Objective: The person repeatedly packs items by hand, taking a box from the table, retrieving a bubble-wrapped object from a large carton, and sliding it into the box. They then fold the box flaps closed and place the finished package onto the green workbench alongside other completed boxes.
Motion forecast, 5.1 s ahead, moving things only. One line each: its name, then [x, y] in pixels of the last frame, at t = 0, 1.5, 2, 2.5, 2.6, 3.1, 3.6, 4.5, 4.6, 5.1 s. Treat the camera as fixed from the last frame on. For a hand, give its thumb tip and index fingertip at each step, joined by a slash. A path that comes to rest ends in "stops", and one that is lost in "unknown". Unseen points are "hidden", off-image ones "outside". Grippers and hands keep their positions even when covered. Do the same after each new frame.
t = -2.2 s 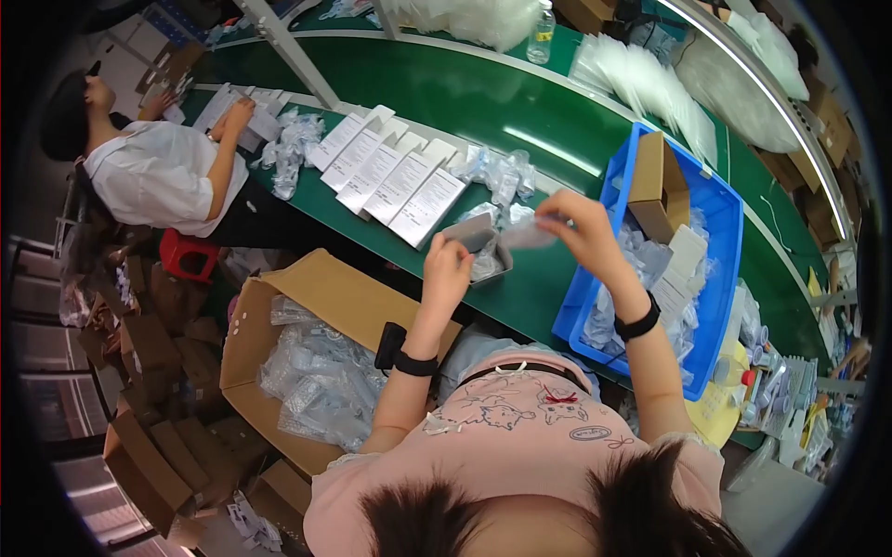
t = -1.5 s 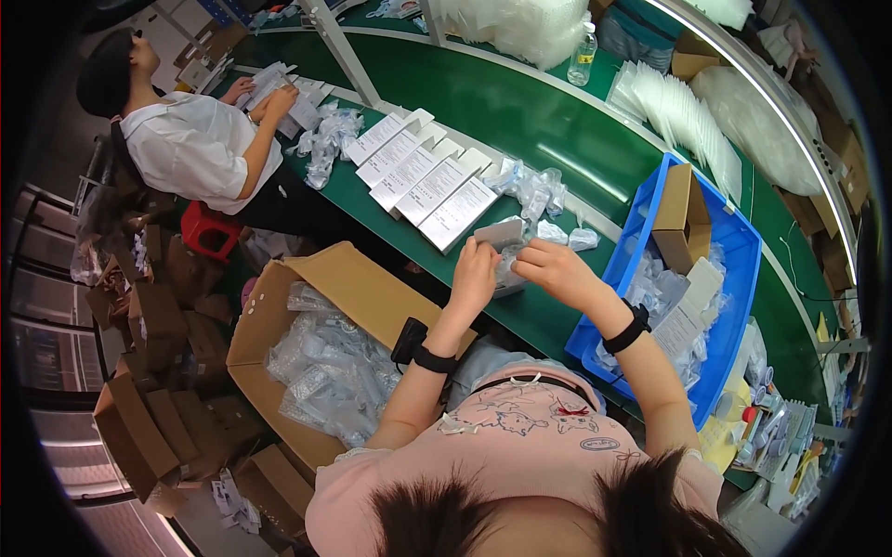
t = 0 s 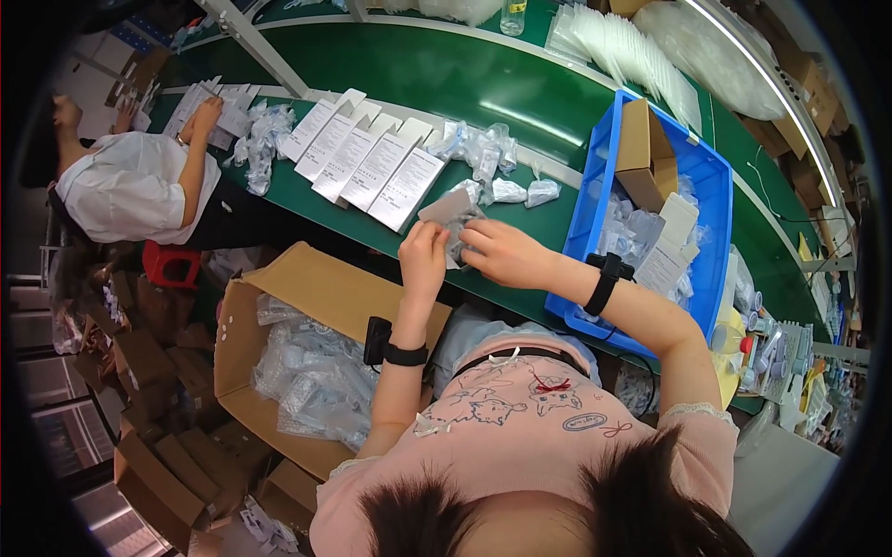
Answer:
white product box: [453, 226] [495, 28] [463, 73] [437, 103] [433, 107] [450, 133] [463, 167] [608, 124] [596, 116] [487, 97]
small plastic accessory packet: [461, 231] outside [472, 21] [460, 39] [460, 45] [462, 74] [458, 127] [629, 93] [613, 86] [490, 72]
small plastic accessory packet: [542, 192] [542, 192] [542, 192] [542, 192] [542, 192] [542, 192] [542, 192] [542, 192] [542, 192] [521, 256]
bunch of small plastic packets: [481, 153] [481, 153] [481, 153] [481, 153] [481, 153] [481, 153] [481, 153] [481, 153] [481, 143] [494, 194]
left hand: [446, 232]/[440, 235] [502, 223]/[494, 197] [553, 236]/[555, 211] [537, 212]/[549, 190] [538, 209]/[551, 186] [517, 232]/[525, 221] [437, 233]/[439, 228] [506, 153]/[492, 122] [503, 174]/[497, 147] [512, 225]/[523, 211]
right hand: [477, 265]/[477, 256] [536, 59]/outside [458, 76]/[494, 36] [450, 79]/[477, 60] [451, 76]/[469, 64] [455, 112]/[483, 90] [456, 162]/[486, 128] [606, 130]/[646, 114] [595, 126]/[637, 108] [478, 107]/[511, 74]

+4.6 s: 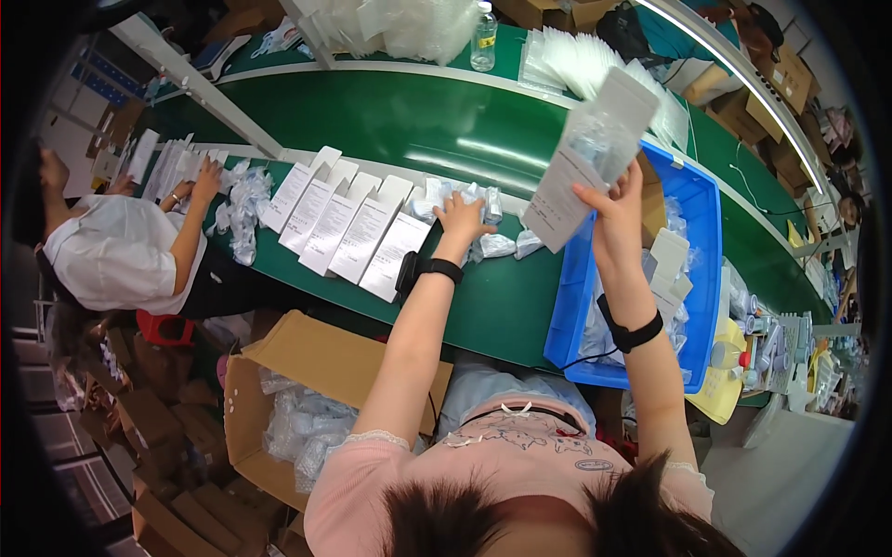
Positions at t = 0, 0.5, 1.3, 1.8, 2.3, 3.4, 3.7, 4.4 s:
white product box: [581, 170] [465, 149] [459, 176] [454, 182] stops
white product box: [393, 256] [404, 270] [390, 266] [388, 270] [388, 270] [388, 270] [388, 270] [405, 278]
bubble-wrapped item: hidden hidden hidden hidden hidden [368, 418] [369, 463] [569, 354]
small plastic accessory packet: [596, 136] [465, 122] [456, 162] [451, 172] stops
small plastic accessory packet: [528, 245] [515, 310] stops
bunch of small plastic packets: [464, 212] [481, 254] stops
left hand: [488, 224]/[479, 197] [503, 275]/[512, 260] [408, 271]/[390, 236] [409, 319]/[397, 281] [256, 538]/[231, 518] [371, 419]/[347, 417] [357, 450]/[322, 437] [405, 264]/[376, 247]
right hand: [581, 183]/[622, 153] [456, 162]/[487, 121] [464, 196]/[478, 144] [515, 290]/[496, 205] [806, 363]/[802, 306] [482, 402]/[470, 391] [438, 430]/[419, 391] [570, 358]/[571, 310]

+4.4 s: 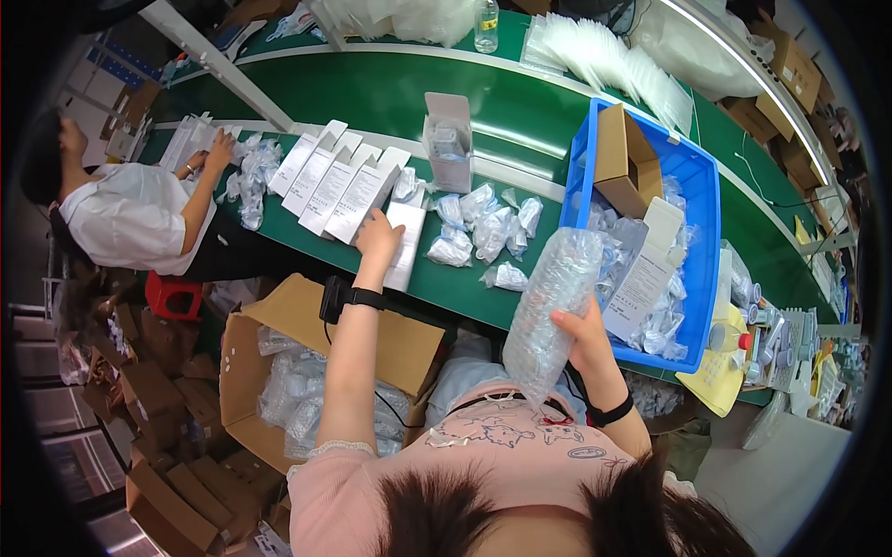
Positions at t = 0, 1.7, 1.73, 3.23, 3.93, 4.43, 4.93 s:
white product box: [401, 244] [419, 251] [417, 252] [491, 260] [492, 266] [480, 261] [481, 265]
bubble-wrapped item: [553, 312] [485, 213] [478, 211] [494, 271] hidden hidden hidden
small plastic accessory packet: hidden hidden hidden [546, 228] [496, 264] [482, 265] [483, 261]
left hand: [403, 230]/[376, 214] [464, 296]/[423, 271] [454, 293]/[412, 271] [487, 290]/[465, 256] [480, 263]/[467, 263] [468, 256]/[454, 260] [467, 261]/[457, 260]
right hand: [553, 313]/[558, 269] [496, 236]/[549, 177] [487, 237]/[535, 173] [555, 226]/[560, 209] [499, 297]/[488, 278] [489, 318]/[480, 287] [499, 293]/[484, 256]

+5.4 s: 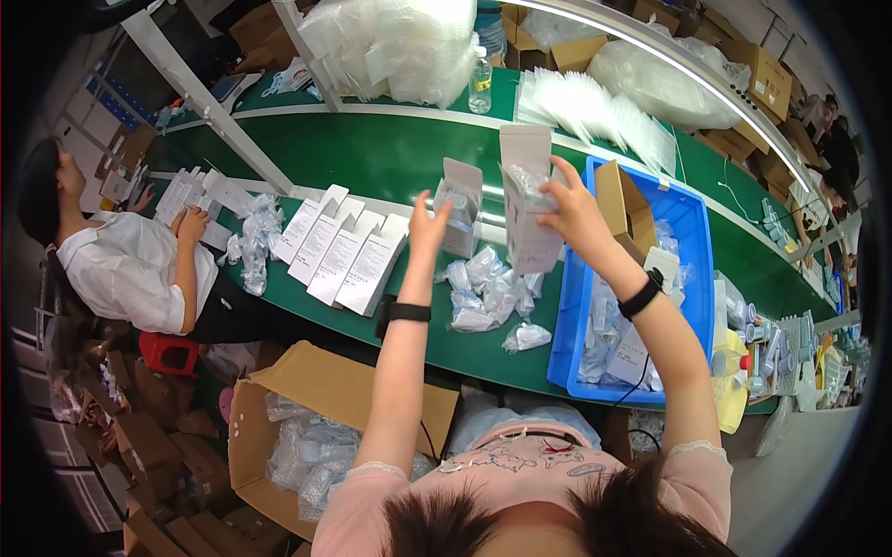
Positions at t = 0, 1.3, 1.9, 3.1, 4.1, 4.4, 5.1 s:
white product box: [459, 214] [415, 213] stops
white product box: [532, 212] [456, 205] stops
white product box: [371, 270] [371, 270] [371, 270] [353, 514] [387, 388] [467, 341] [459, 326]
bubble-wrapped item: hidden hidden hidden hidden [412, 320] [582, 298] [480, 305]
small plastic accessory packet: [457, 207] [412, 203] stops
small plastic accessory packet: [530, 187] [457, 197] stops
left hand: [435, 198]/[420, 190] [350, 439]/[331, 429] [416, 430]/[391, 419] [331, 530]/[295, 526] [383, 429]/[320, 395] [474, 371]/[434, 334] [485, 358]/[438, 336]
right hand: [545, 222]/[546, 194] [484, 264]/[467, 237] [443, 340]/[426, 313] [340, 454]/[330, 443] [427, 327]/[417, 279] [609, 304]/[592, 268] [485, 236]/[479, 225]

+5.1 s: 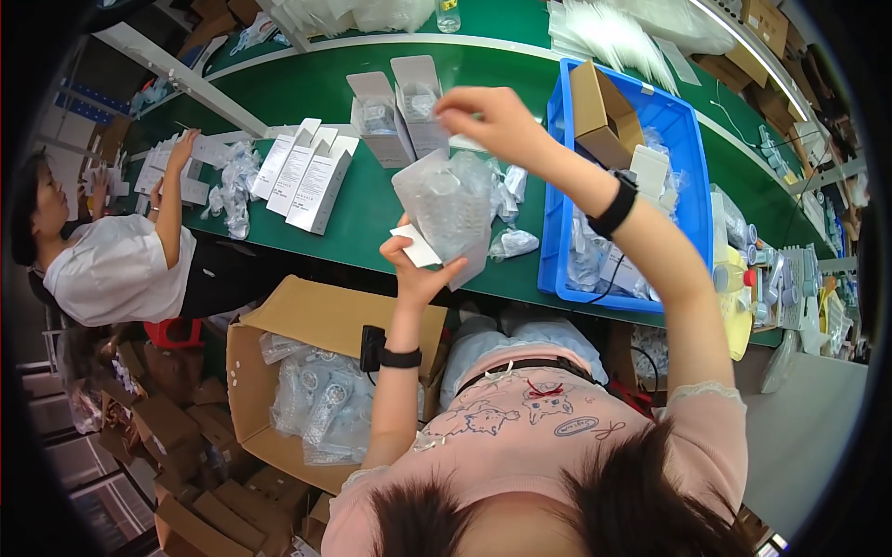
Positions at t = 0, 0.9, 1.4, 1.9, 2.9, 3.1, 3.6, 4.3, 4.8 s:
white product box: [440, 237] [441, 247] [439, 248] [439, 247] [361, 179] [356, 164] [348, 174] stops
white product box: [648, 178] [648, 178] [648, 178] [648, 178] [648, 178] [638, 230] [497, 218] [320, 504] [319, 493]
bubble-wrapped item: [454, 206] [450, 250] hidden hidden hidden hidden hidden hidden hidden
small plastic accessory packet: hidden [485, 152] [440, 265] [434, 265] [352, 179] [354, 162] [339, 163] stops
left hand: [467, 263]/[412, 241] [442, 262]/[432, 258] [424, 245]/[420, 249] [425, 243]/[419, 248] [330, 180]/[327, 185] [332, 168]/[331, 173] [359, 221]/[331, 205] [336, 515]/[312, 542] [329, 503]/[309, 513]
right hand: [446, 125]/[440, 117] [494, 140]/[490, 134] [459, 268]/[447, 258] [454, 289]/[446, 280] [566, 197]/[576, 152] [650, 226]/[664, 204] [569, 246]/[573, 229] [274, 428]/[258, 428] [341, 406]/[332, 402]

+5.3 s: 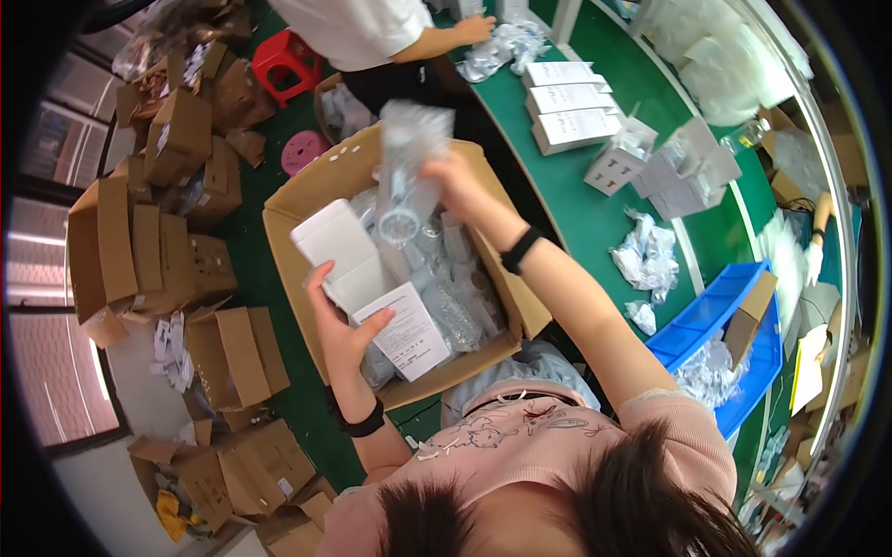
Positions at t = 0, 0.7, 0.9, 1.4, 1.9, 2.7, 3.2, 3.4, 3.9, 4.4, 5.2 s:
white product box: [383, 306] [619, 293] [646, 261] [644, 281] [646, 280] [667, 266] [724, 263] [718, 252] [714, 245] stops
white product box: [576, 131] [576, 131] [576, 131] [576, 131] [576, 131] [576, 131] [576, 131] [576, 131] [576, 131] [567, 131] [432, 263]
bubble-wrapped item: [410, 181] [685, 243] [641, 260] [640, 281] [643, 283] hidden hidden hidden hidden hidden hidden
small plastic accessory packet: [641, 316] [641, 316] [641, 316] [607, 306] [717, 306] [684, 278] [730, 266] [725, 251] [745, 255] hidden hidden
left hand: [388, 307]/[324, 262] [629, 304]/[621, 250] [638, 296]/[628, 242] [628, 297]/[636, 265] [635, 272]/[633, 265] [651, 257]/[645, 250] [722, 248]/[717, 242] [716, 233]/[711, 230] [655, 341]/[662, 315] [463, 317]/[461, 305] [386, 280]/[382, 256]
right hand: [422, 168]/[413, 162] [682, 249]/[712, 231] [696, 287]/[704, 278] [600, 313]/[603, 316] [709, 307]/[715, 298] [649, 300]/[661, 287] [707, 385]/[712, 376] [705, 384]/[709, 375] [649, 363]/[648, 355] [579, 130]/[596, 106] [471, 326]/[432, 303]

